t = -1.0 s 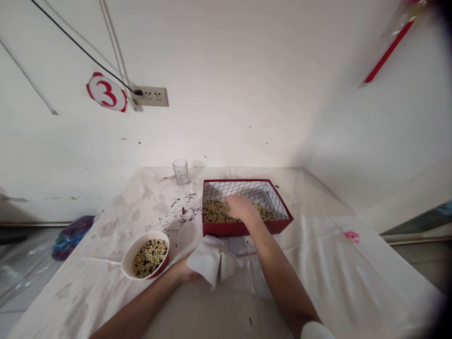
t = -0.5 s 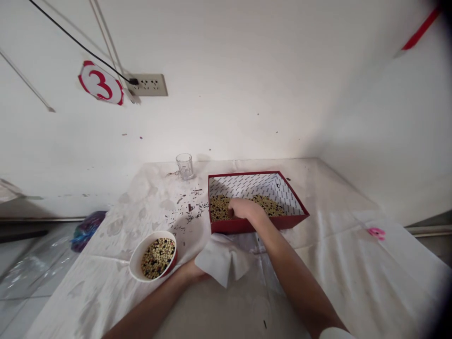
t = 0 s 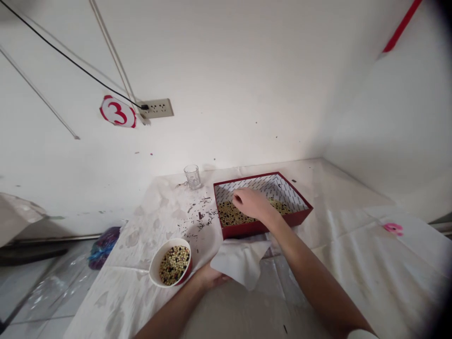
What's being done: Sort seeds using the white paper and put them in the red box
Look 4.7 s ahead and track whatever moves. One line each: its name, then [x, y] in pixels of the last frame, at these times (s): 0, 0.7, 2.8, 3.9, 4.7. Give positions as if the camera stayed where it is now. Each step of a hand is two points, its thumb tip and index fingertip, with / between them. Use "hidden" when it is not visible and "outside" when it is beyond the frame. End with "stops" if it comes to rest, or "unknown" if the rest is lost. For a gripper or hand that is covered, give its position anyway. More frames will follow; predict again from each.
white paper tissue: [240, 261] [240, 253] [236, 256] [237, 253] [235, 252]
left hand: [235, 262]/[229, 265] [241, 266]/[237, 261] [238, 251]/[245, 249] [244, 263]/[243, 261] [243, 258]/[241, 260]
right hand: [235, 199]/[236, 205] [255, 259]/[249, 258] [252, 261]/[245, 257] [252, 255]/[247, 253] [251, 255]/[244, 252]

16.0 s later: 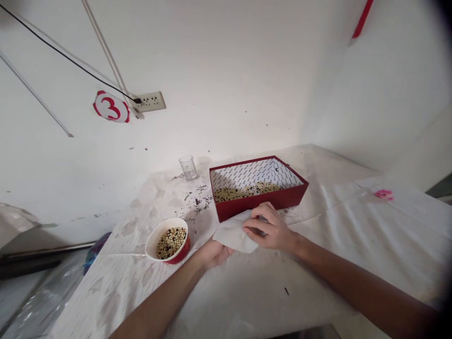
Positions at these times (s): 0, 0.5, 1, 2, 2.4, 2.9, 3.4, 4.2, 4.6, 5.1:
white paper tissue: [237, 233] [238, 239] [238, 238] [237, 231] [237, 234] [237, 229] [237, 229] [233, 227] [232, 224] [231, 228]
left hand: [238, 228]/[243, 220] [243, 238]/[240, 232] [245, 239]/[241, 231] [241, 232]/[238, 228] [244, 234]/[243, 228] [243, 234]/[238, 226] [243, 232]/[240, 225] [238, 228]/[236, 216] [242, 234]/[237, 221] [243, 234]/[240, 222]

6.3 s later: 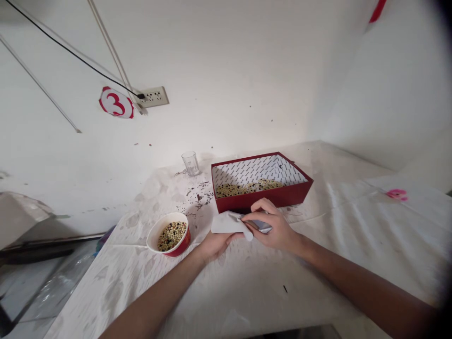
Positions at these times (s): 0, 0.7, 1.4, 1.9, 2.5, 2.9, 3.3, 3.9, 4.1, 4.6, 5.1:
white paper tissue: [232, 224] [230, 221] [229, 221] [232, 222] [229, 222] [218, 226] [232, 229] [237, 232] [237, 232] [240, 227] [240, 228]
left hand: [243, 228]/[242, 216] [241, 226]/[238, 215] [244, 233]/[241, 221] [242, 227]/[242, 227] [241, 231]/[239, 230] [229, 219]/[230, 221] [237, 222]/[237, 225] [238, 231]/[245, 231] [239, 229]/[246, 229] [239, 232]/[243, 220] [243, 234]/[247, 227]
right hand: [248, 223]/[242, 221] [247, 222]/[242, 221] [247, 222]/[241, 221] [249, 223]/[241, 221] [247, 224]/[240, 223] [198, 231]/[198, 233] [187, 206]/[181, 205] [247, 202]/[239, 199] [247, 202]/[242, 201] [238, 174]/[242, 179] [253, 230]/[251, 229]

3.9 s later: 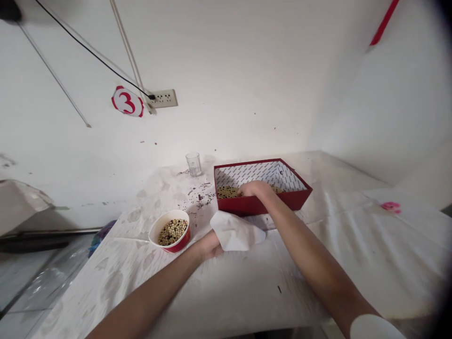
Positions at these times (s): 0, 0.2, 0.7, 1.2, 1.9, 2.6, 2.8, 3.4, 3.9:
left hand: [238, 231]/[244, 232] [238, 229]/[245, 230] [238, 231]/[242, 221] [243, 233]/[247, 227] [243, 244]/[243, 233] [245, 240]/[245, 233] [246, 239]/[246, 231] [242, 233]/[245, 229] [244, 235]/[244, 233]
right hand: [247, 204]/[240, 201] [247, 205]/[242, 203] [240, 177]/[244, 182] [252, 231]/[250, 229] [250, 238]/[246, 234] [253, 237]/[248, 233] [253, 236]/[248, 233] [254, 229]/[249, 226] [252, 236]/[249, 233]

